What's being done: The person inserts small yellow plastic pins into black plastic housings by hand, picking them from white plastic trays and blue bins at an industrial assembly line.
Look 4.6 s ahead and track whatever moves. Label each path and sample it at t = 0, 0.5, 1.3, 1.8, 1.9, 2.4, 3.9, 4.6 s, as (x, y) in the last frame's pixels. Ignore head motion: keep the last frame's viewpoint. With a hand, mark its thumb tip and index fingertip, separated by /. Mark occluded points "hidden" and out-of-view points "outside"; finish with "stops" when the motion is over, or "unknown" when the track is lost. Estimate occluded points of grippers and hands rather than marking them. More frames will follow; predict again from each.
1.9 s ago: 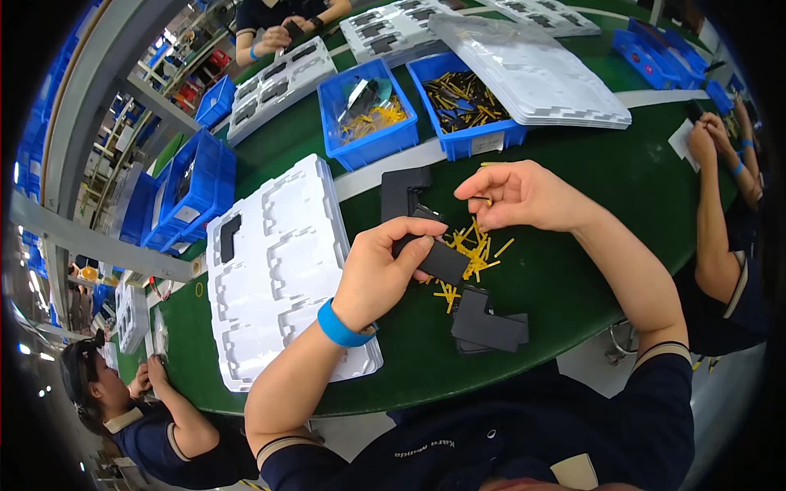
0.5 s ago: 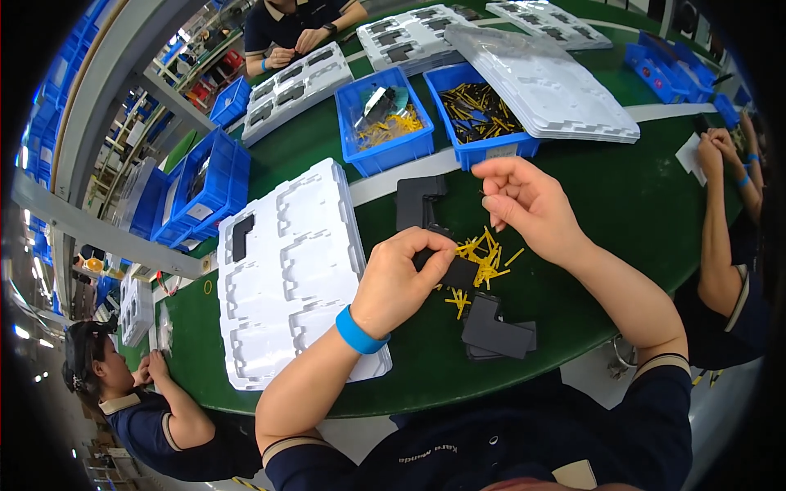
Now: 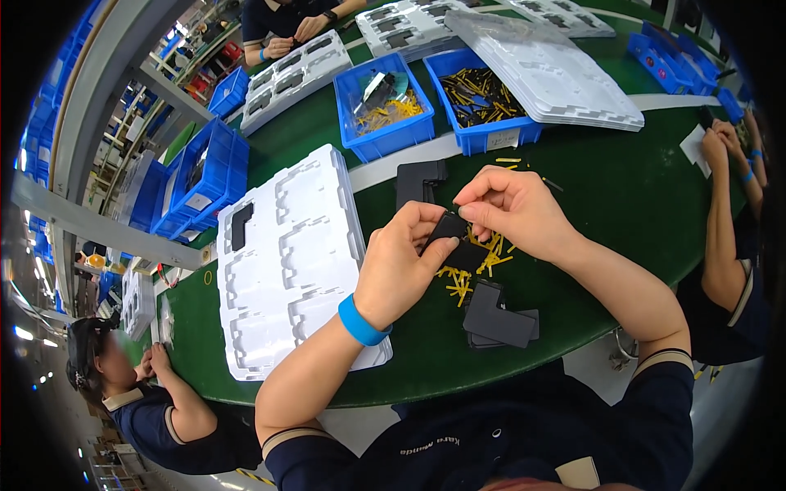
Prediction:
black L-shaped plastic housing: (454, 243) (456, 245) (454, 243) (452, 245) (451, 247) (444, 245) (443, 249) (354, 203)
left hand: (450, 242)/(443, 220) (453, 243)/(443, 220) (446, 234)/(440, 204) (445, 232)/(438, 202) (445, 234)/(440, 202) (436, 230)/(435, 192) (432, 229)/(435, 194) (335, 193)/(334, 169)
right hand: (464, 211)/(460, 205) (459, 215)/(456, 213) (459, 199)/(462, 216) (457, 202)/(465, 219) (454, 207)/(466, 221) (457, 208)/(462, 216) (464, 219)/(457, 209) (553, 191)/(557, 186)

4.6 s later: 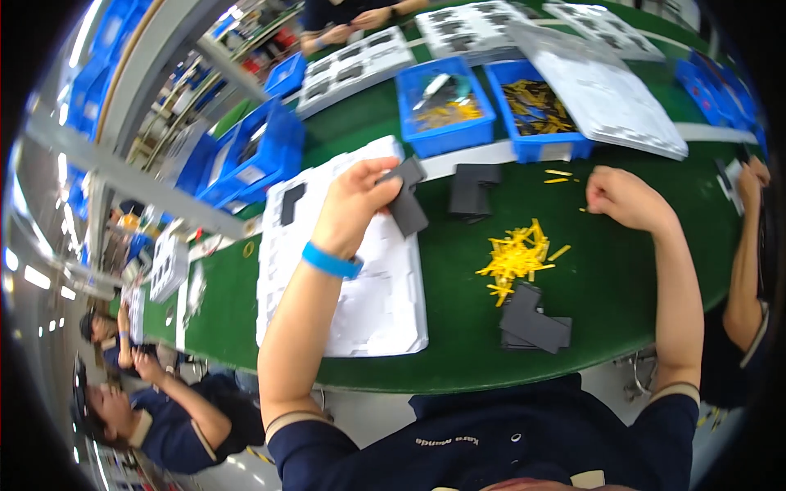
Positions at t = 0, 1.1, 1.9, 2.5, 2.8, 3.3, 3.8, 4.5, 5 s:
black L-shaped plastic housing: (404, 196) (348, 178) stops
black L-shaped plastic housing: (531, 323) (531, 323) (531, 323) (531, 323) (531, 323) (531, 323) (503, 254) (497, 244) (495, 245)
small yellow-and-black strip: hidden (508, 230) (515, 231) (513, 232) (521, 236) (537, 195) (506, 192) (488, 212) hidden
left hand: (387, 183)/(387, 161) (487, 244)/(484, 230) (499, 257)/(495, 237) (493, 245)/(490, 236) (505, 240)/(502, 236) (517, 312)/(524, 256) (496, 265)/(493, 242) (490, 243)/(476, 225) (491, 248)/(480, 227)
right hand: (592, 207)/(597, 202) (526, 231)/(522, 225) (526, 231)/(523, 226) (523, 232)/(523, 233) (527, 233)/(530, 234) (539, 202)/(535, 195) (510, 201)/(502, 190) (500, 215)/(494, 212) (498, 219)/(497, 217)

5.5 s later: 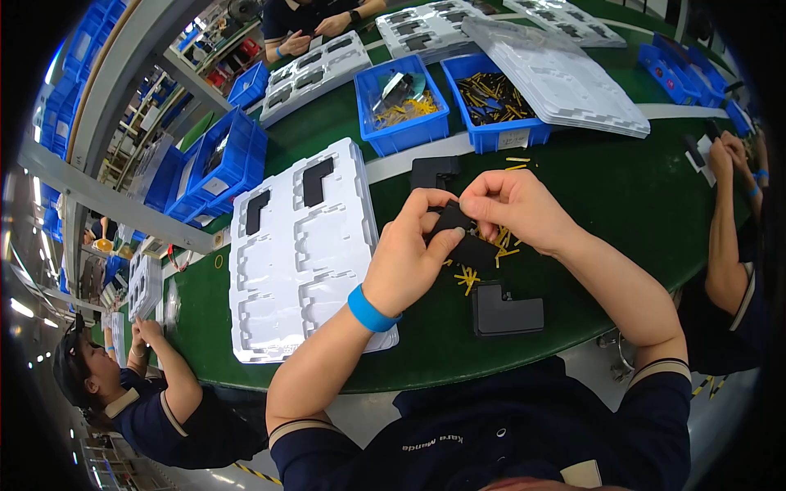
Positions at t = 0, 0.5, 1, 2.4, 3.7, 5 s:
black L-shaped plastic housing: (464, 241) (460, 238) (458, 241) (437, 231) hidden (258, 260)
black L-shaped plastic housing: (505, 313) (505, 313) (505, 313) (505, 313) (505, 313) (465, 245)
left hand: (455, 235)/(447, 208) (453, 227)/(448, 194) (452, 234)/(447, 204) (421, 209)/(422, 175) (282, 249)/(276, 234) (466, 225)/(467, 222)
right hand: (464, 201)/(467, 211) (465, 201)/(469, 211) (466, 207)/(466, 211) (471, 180)/(459, 162) (512, 107)/(504, 100) (491, 221)/(489, 216)

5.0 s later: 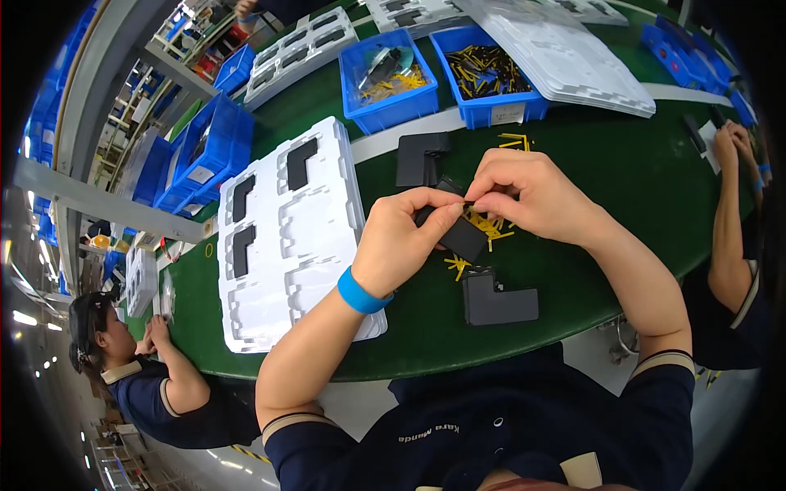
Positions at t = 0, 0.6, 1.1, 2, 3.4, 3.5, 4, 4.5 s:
black L-shaped plastic housing: (456, 228) (450, 224) (455, 220) (454, 221) (450, 224) (446, 223) (449, 228) (297, 250)
small yellow-and-black strip: (468, 201) (482, 149) (451, 181) hidden hidden hidden hidden hidden
left hand: (455, 207)/(457, 204) (447, 207)/(444, 183) (448, 209)/(438, 189) (449, 209)/(441, 177) (444, 209)/(438, 174) (439, 206)/(435, 171) (438, 206)/(439, 176) (281, 235)/(282, 213)
right hand: (483, 203)/(481, 198) (486, 154)/(481, 148) (458, 183)/(457, 181) (455, 179)/(460, 191) (456, 183)/(453, 189) (461, 186)/(452, 187) (468, 198)/(461, 186) (538, 166)/(533, 156)

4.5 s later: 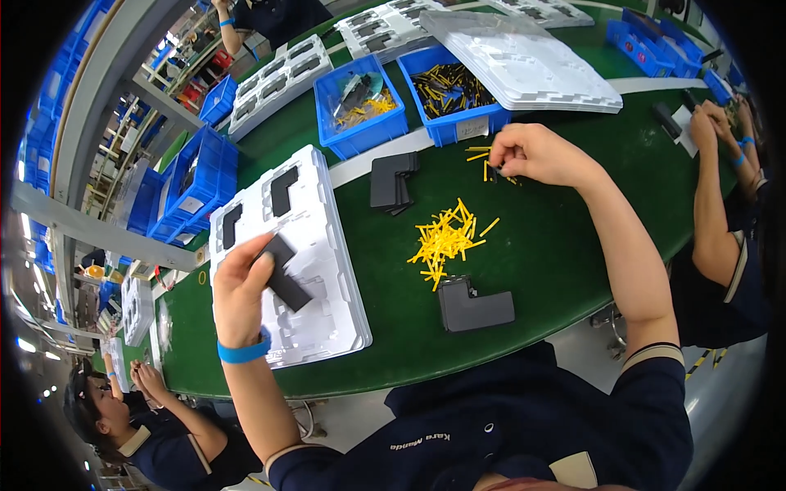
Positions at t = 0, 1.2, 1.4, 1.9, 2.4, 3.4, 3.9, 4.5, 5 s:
black L-shaped plastic housing: (282, 273) (244, 327) (239, 335) stops
black L-shaped plastic housing: (473, 309) (473, 309) (473, 309) (473, 309) (473, 309) (449, 255) (437, 249) (434, 249) (428, 252)
small yellow-and-black strip: hidden hidden hidden (468, 193) (465, 201) (445, 187) (425, 212) hidden hidden
left hand: (267, 260)/(267, 239) (252, 289)/(239, 278) (358, 251)/(348, 234) (455, 205)/(451, 190) (451, 204)/(447, 200) (438, 253)/(431, 240) (420, 237)/(415, 226) (423, 236)/(414, 218) (408, 228)/(407, 201)
right hand: (506, 173)/(499, 164) (489, 167)/(484, 160) (490, 168)/(485, 161) (482, 194)/(482, 185) (478, 202)/(478, 192) (449, 192)/(447, 190) (436, 216)/(434, 214) (433, 215)/(433, 214) (434, 195)/(437, 218)

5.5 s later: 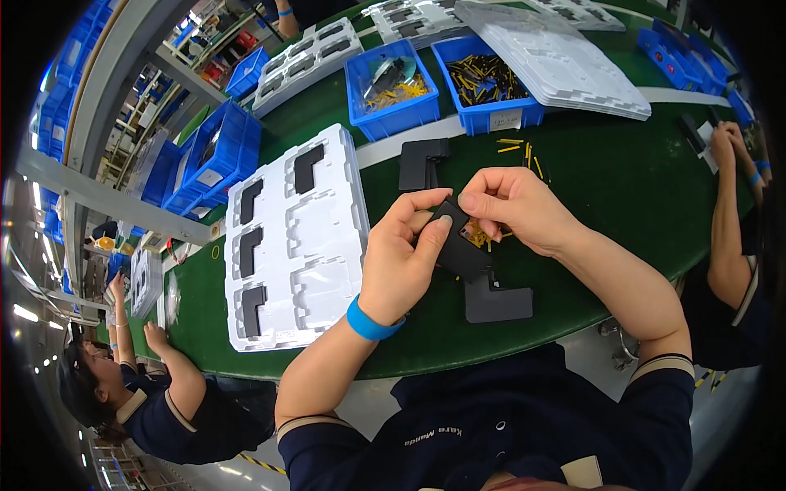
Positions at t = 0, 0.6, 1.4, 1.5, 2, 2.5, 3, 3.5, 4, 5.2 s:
black L-shaped plastic housing: (457, 242) (359, 214) (314, 224) (314, 224) (313, 221) (313, 218) (310, 224) stops
black L-shaped plastic housing: (495, 303) (495, 303) (495, 303) (495, 303) (495, 303) (495, 303) (495, 303) (495, 303) (495, 303) (462, 236)
small yellow-and-black strip: hidden hidden (483, 182) (482, 186) (483, 190) (480, 193) (458, 220) (464, 221) (484, 159) (461, 197)
left hand: (445, 220)/(445, 193) (340, 187)/(343, 165) (314, 209)/(306, 207) (312, 212)/(303, 209) (317, 228)/(304, 196) (314, 226)/(304, 200) (443, 231)/(435, 215) (453, 227)/(449, 225) (470, 260)/(456, 226) (458, 219)/(442, 215)
right hand: (460, 195)/(467, 212) (508, 183)/(509, 176) (498, 178)/(489, 175) (497, 183)/(488, 179) (495, 187)/(488, 183) (492, 189)/(486, 187) (475, 215)/(473, 212) (478, 220)/(475, 219) (490, 178)/(478, 163) (471, 200)/(466, 195)

